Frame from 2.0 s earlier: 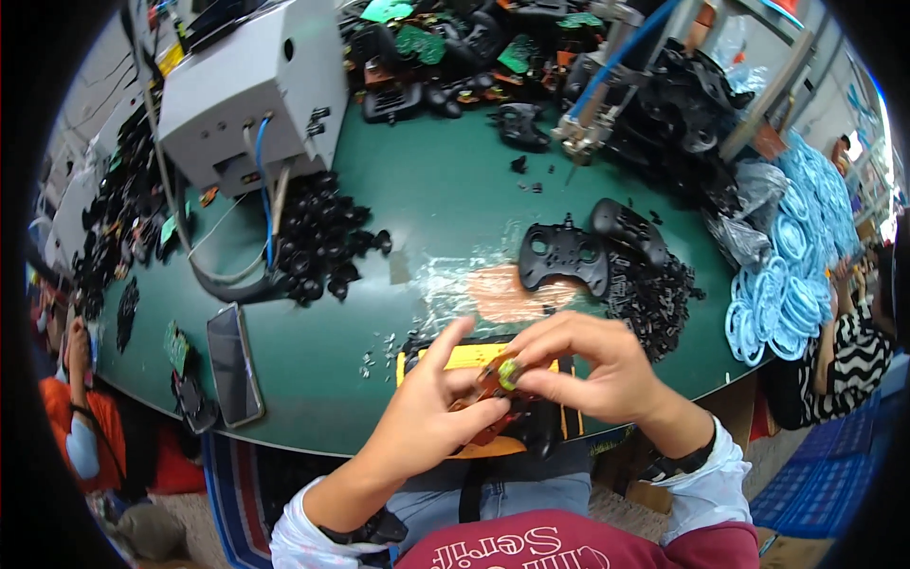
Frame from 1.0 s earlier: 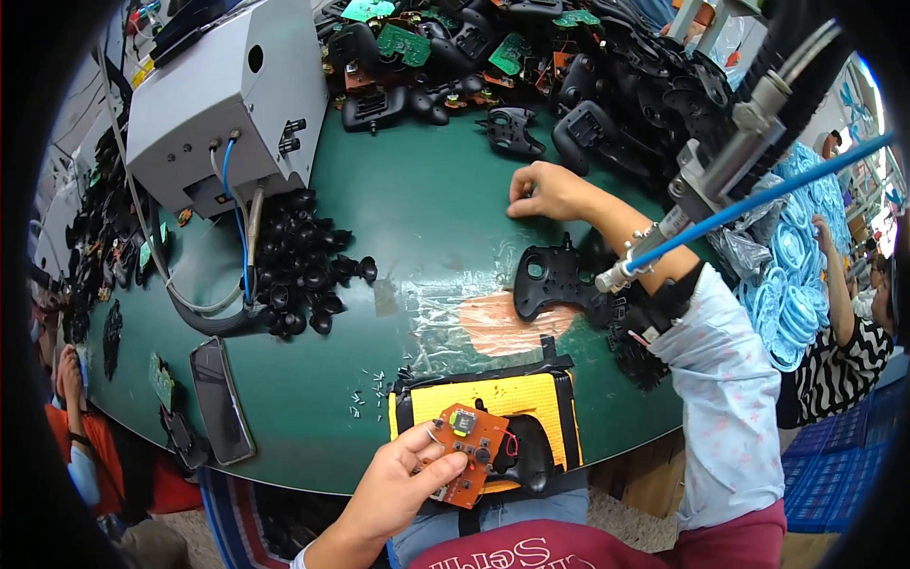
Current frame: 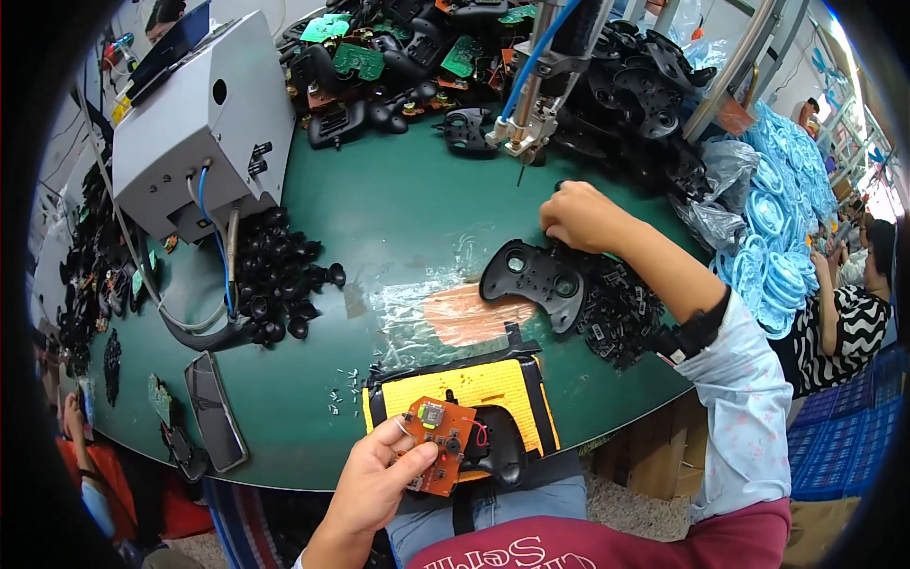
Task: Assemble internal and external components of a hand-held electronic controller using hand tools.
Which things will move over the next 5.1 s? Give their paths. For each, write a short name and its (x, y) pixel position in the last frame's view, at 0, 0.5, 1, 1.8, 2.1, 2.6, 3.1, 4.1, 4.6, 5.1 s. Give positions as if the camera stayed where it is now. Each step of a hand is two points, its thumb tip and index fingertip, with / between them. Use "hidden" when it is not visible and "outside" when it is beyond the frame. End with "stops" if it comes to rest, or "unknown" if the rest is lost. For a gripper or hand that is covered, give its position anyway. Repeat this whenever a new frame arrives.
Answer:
orange circuit board: (435, 445) (431, 442) (439, 432) (455, 408) (449, 419) (465, 411) (468, 378) (464, 422) stops
black controller back shell: (492, 444) (492, 444) (492, 444) (449, 455) (432, 459) (438, 452) (475, 438) (468, 434) stops
left hand: (433, 444)/(435, 409) (430, 446)/(429, 405) (447, 443)/(437, 393) (457, 425)/(445, 377) (459, 415)/(448, 340) (462, 411)/(452, 321) (454, 480)/(432, 447) (448, 475)/(442, 450) stops
right hand: (554, 234)/(552, 231) (535, 384)/(538, 371) (543, 394)/(543, 386) (488, 438)/(495, 409) (492, 441)/(448, 393) (490, 436)/(452, 350) (508, 358)/(498, 328) (499, 418)/(485, 397) (515, 409)/(487, 404) (540, 426)/(522, 412)

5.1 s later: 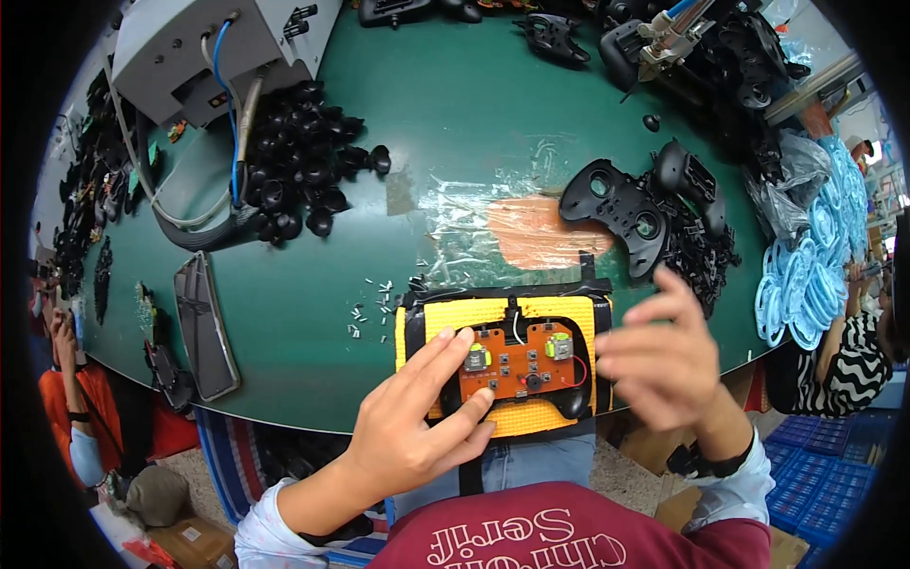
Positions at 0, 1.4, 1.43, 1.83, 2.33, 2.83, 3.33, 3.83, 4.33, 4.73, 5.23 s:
black controller front shell: (616, 211) (616, 211) (616, 211) (616, 211) (616, 211) (616, 211) (616, 211) (616, 211) (616, 211) (595, 235) (589, 300)
black thumbstick cap: hidden (411, 372) (413, 366) (426, 362) (468, 357) (472, 360) (472, 362) (471, 349) (469, 363) stops
black thumbstick cap: hidden (609, 357) (612, 353) (562, 335) (559, 338) (558, 340) (557, 340) (551, 333) (552, 343) hidden hidden
left hand: (476, 425)/(483, 399) (426, 382)/(428, 352) (429, 378)/(431, 347) (432, 377)/(422, 342) (478, 381)/(470, 356) (480, 386)/(479, 356) (476, 387)/(483, 352) (471, 383)/(476, 350) (475, 392)/(472, 345) (520, 354)/(494, 233) (470, 419)/(458, 360)
right hand: (603, 384)/(593, 366) (603, 361)/(601, 338) (607, 358)/(606, 333) (569, 350)/(576, 324) (567, 357)/(569, 330) (574, 360)/(566, 332) (574, 362)/(562, 335) (573, 356)/(566, 335) (637, 265)/(645, 252) (590, 362)/(597, 223) (613, 356)/(624, 270)

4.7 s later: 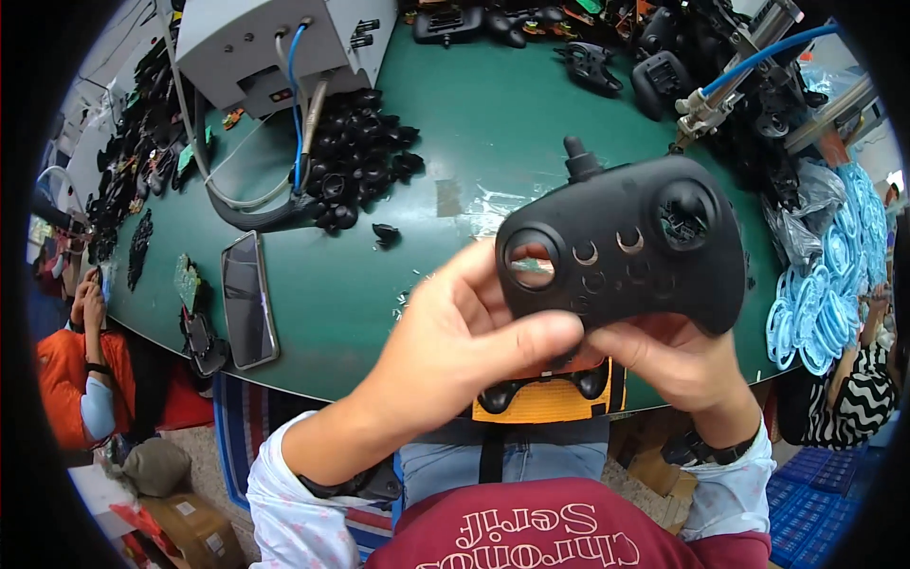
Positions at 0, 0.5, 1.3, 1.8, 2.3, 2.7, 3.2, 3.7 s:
black controller back shell: (543, 384) (543, 384) (543, 384) (552, 377) (575, 417) (570, 422) (564, 424) (565, 416)
black controller front shell: (621, 245) (612, 306) (565, 360) (552, 354) (575, 399) (571, 401) stops
left hand: (557, 327)/(540, 234) (500, 399)/(495, 343) (479, 381)/(480, 338) (521, 398)/(510, 319) (552, 434)/(559, 388) (553, 433)/(564, 389) (551, 437)/(557, 381) (554, 427)/(561, 384)
right hand: (611, 346)/(623, 232) (630, 353)/(644, 275) (598, 387)/(592, 327) (569, 399)/(562, 336) (571, 433)/(584, 388) (568, 428)/(577, 395) (564, 434)/(580, 395) (567, 424)/(580, 390)

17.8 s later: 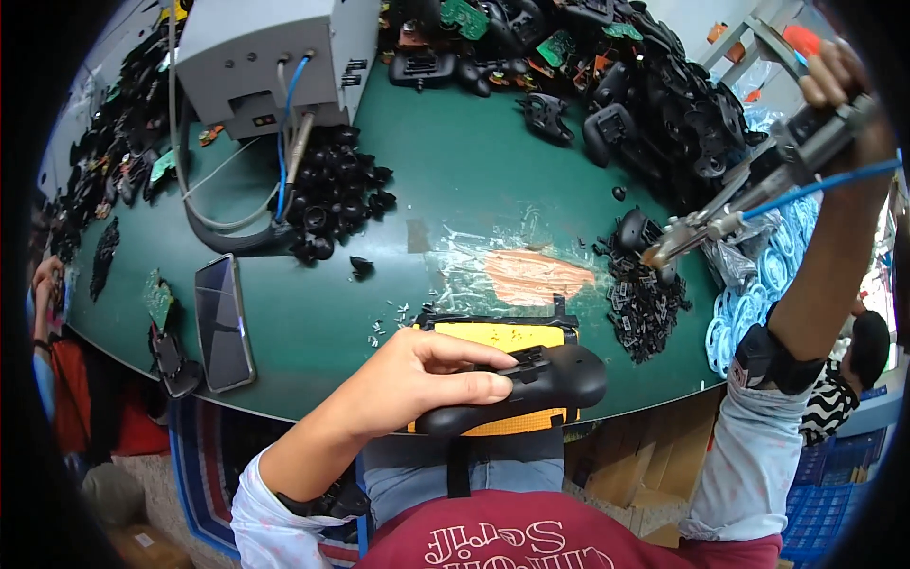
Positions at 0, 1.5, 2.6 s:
black controller shell with wired circuit board: (643, 239) (643, 239) (711, 298)
left hand: (504, 386)/(512, 363) (375, 488)/(398, 430) (588, 380)/(628, 318)

